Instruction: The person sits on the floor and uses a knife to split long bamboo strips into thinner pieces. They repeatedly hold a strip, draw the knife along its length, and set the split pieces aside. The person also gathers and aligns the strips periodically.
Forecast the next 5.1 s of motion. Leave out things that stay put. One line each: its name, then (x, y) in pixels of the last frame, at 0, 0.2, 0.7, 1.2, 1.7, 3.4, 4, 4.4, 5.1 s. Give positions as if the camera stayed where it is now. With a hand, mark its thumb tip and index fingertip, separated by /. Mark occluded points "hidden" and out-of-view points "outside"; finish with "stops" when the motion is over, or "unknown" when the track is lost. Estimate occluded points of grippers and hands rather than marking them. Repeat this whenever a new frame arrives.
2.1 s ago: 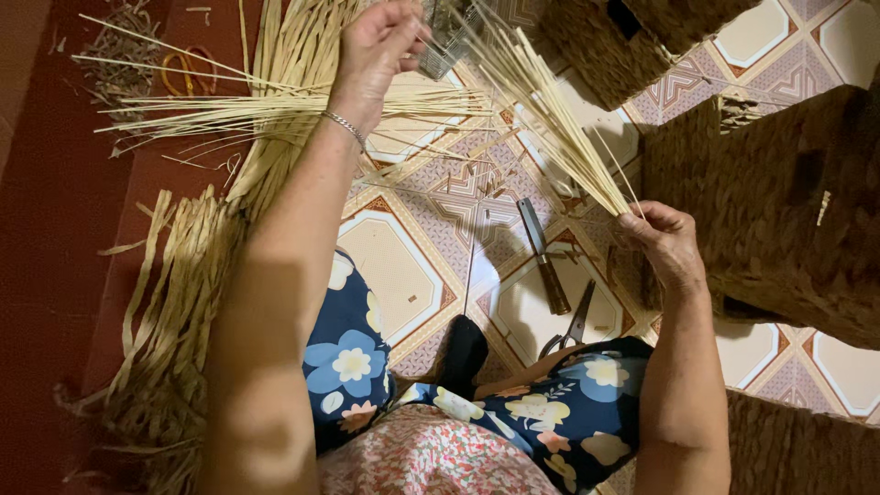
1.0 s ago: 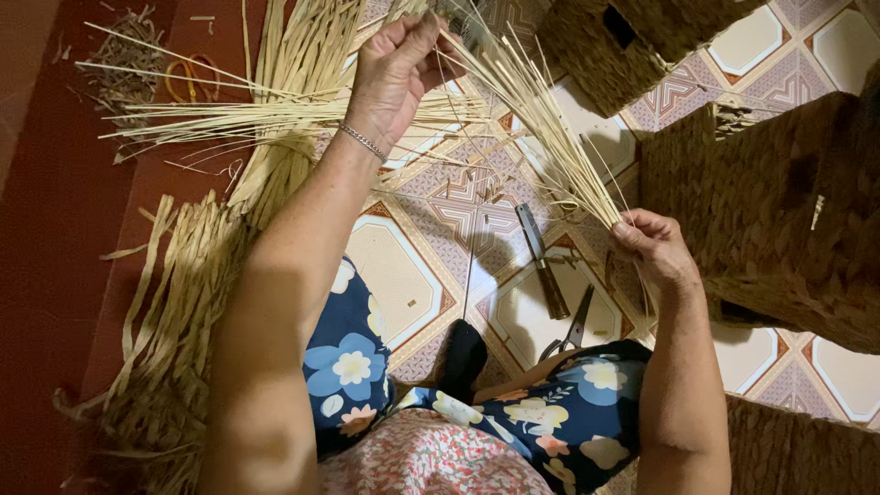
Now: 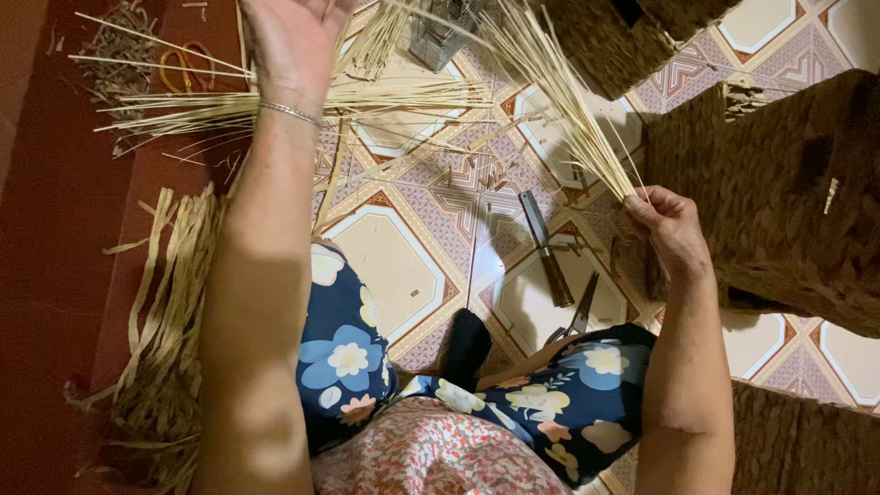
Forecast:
bundle of thin bamboo strips: (583, 124) (579, 123) (593, 114) (652, 111) (581, 97) (528, 107) (548, 97) (525, 71) (537, 71)
single thin bamboo strip: (447, 28) (444, 42) (423, 38) (265, 33) hidden hidden hidden hidden hidden
left hand: outside outside outside (235, 20)/(252, 22) (396, 77)/(392, 61) unknown
right hand: (630, 197)/(625, 202) (626, 197)/(622, 201) (632, 185)/(628, 187) (661, 173)/(657, 174) (599, 156)/(605, 157) (494, 144)/(493, 115) (483, 164)/(486, 155) (469, 171)/(468, 167) (572, 172)/(567, 173)

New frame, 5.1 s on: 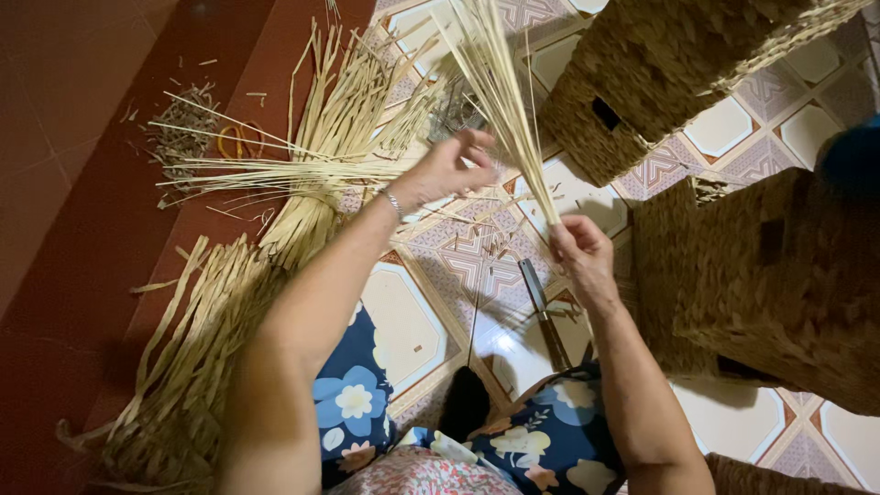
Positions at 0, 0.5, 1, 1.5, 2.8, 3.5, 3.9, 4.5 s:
bundle of thin bamboo strips: (523, 144) (547, 184) (541, 204) (553, 204) (595, 239) (640, 186) (613, 170) (479, 169)
single thin bamboo strip: hidden hidden hidden (472, 138) (331, 111) (240, 131) (268, 153) hidden
left hand: (494, 171)/(489, 148) (416, 76)/(424, 64) (416, 83)/(415, 96) (391, 68)/(398, 60) (145, 53)/(157, 55) (104, 101)/(115, 103) (155, 124)/(126, 123) (502, 192)/(492, 156)
right hand: (556, 227)/(551, 229) (589, 250)/(588, 251) (583, 261)/(583, 261) (598, 262)/(597, 260) (619, 263)/(617, 262) (654, 231)/(645, 241) (628, 202)/(617, 215) (468, 193)/(461, 198)

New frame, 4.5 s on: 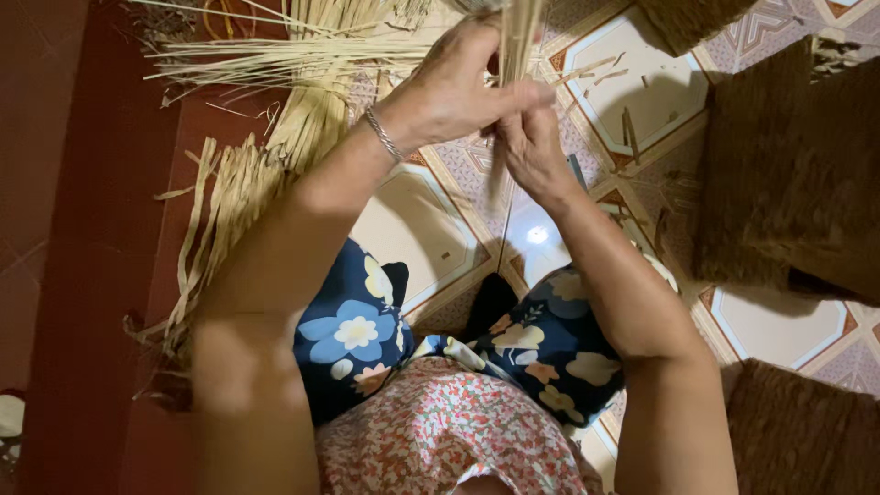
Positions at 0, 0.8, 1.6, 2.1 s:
bundle of thin bamboo strips: (516, 55) (483, 51) (515, 80) (502, 76)
left hand: (545, 85)/(533, 34) (506, 43)/(487, 68) (521, 74)/(521, 77) (517, 69)/(496, 82)
right hand: (501, 91)/(491, 97) (473, 129)/(472, 105) (519, 112)/(496, 122) (504, 118)/(511, 113)

